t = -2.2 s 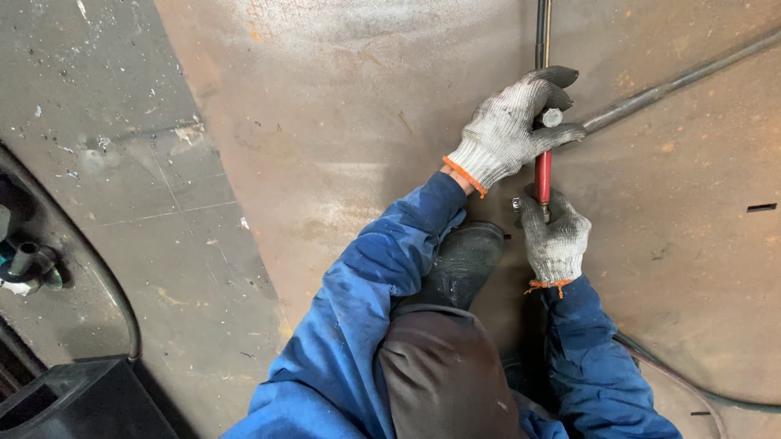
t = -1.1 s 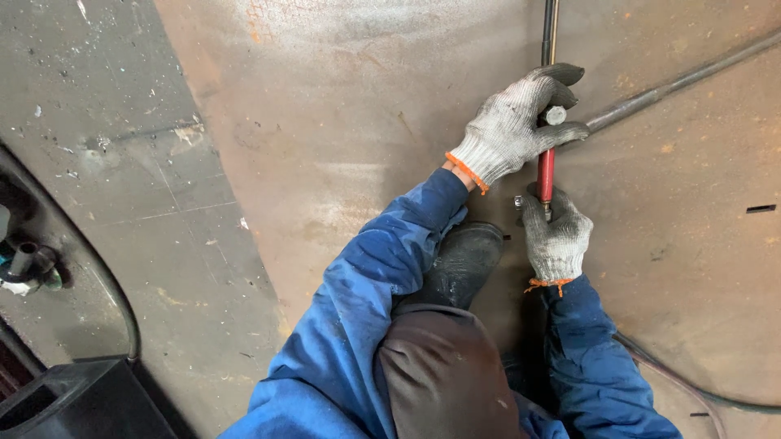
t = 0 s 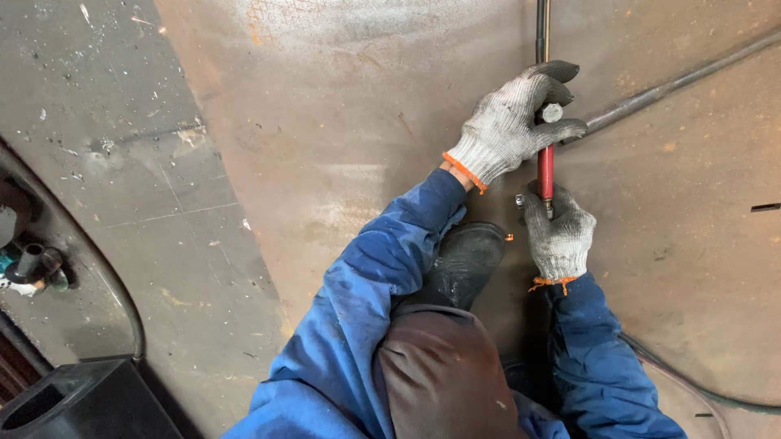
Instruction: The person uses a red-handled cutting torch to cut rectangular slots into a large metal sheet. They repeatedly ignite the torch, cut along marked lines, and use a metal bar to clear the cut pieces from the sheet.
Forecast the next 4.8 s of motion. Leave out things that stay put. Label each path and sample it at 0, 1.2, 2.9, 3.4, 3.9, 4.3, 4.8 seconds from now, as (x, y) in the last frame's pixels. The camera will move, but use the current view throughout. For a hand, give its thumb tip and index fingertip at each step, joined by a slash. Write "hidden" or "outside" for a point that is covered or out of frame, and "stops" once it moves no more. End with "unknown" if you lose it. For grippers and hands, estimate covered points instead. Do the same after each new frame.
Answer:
red-handled cutting torch: (547, 116) (548, 119) hidden outside (701, 259) (690, 254) (707, 244)
T-shaped metal bar: (674, 84) (674, 84) (485, 197) (489, 319) (505, 306) (508, 287) (490, 290)
left hand: (580, 131)/(562, 96) (581, 135)/(565, 101) (462, 251)/(449, 228) (459, 306)/(456, 299) (482, 327)/(485, 294) (503, 294)/(495, 273) (481, 291)/(471, 283)

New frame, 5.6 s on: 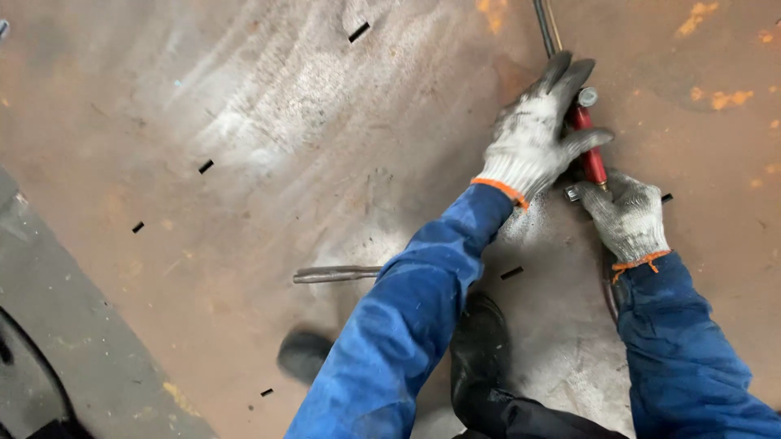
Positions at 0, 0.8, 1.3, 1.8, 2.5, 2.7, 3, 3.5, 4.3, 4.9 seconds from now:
red-handled cutting torch: (581, 100) (579, 100) (581, 100) (575, 102) (572, 104) (573, 105) (569, 104) stops
left hand: (608, 140)/(585, 62) (596, 109)/(592, 67) (597, 108)/(595, 63) (594, 109)/(591, 69) (590, 109)/(587, 71) (589, 111)/(587, 72) (587, 111)/(584, 72) (589, 112)/(581, 66) (579, 112)/(578, 76) (580, 111)/(577, 78)

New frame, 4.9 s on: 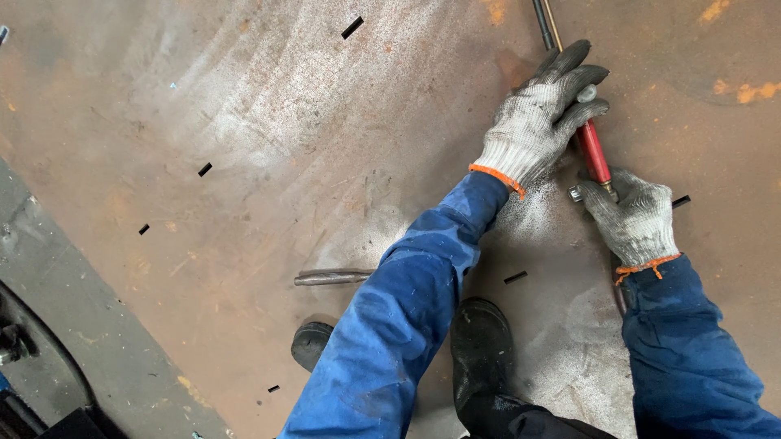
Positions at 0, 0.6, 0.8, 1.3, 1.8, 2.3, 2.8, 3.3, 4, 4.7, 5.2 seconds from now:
red-handled cutting torch: (582, 96) (583, 96) (583, 98) (583, 101) (582, 101) (579, 102) (581, 105) (580, 107) (577, 111) stops
left hand: (601, 107)/(601, 69) (603, 107)/(599, 70) (605, 107)/(600, 72) (606, 113)/(598, 76) (606, 113)/(596, 78) (605, 115)/(593, 79) (608, 119)/(595, 82) (606, 122)/(593, 84) (604, 127)/(590, 88) stops

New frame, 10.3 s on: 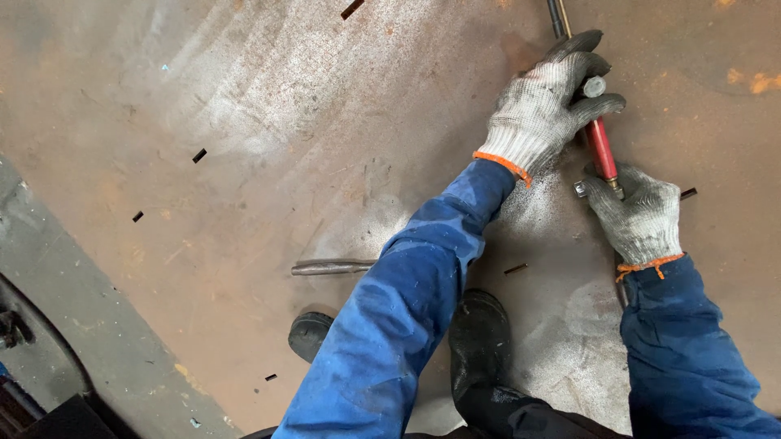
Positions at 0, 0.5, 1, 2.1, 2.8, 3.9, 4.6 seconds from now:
left hand: (619, 103)/(601, 65) (618, 103)/(599, 63) (618, 104)/(597, 62) (611, 102)/(593, 60) (610, 106)/(589, 66) (607, 105)/(582, 64) (604, 105)/(581, 63)

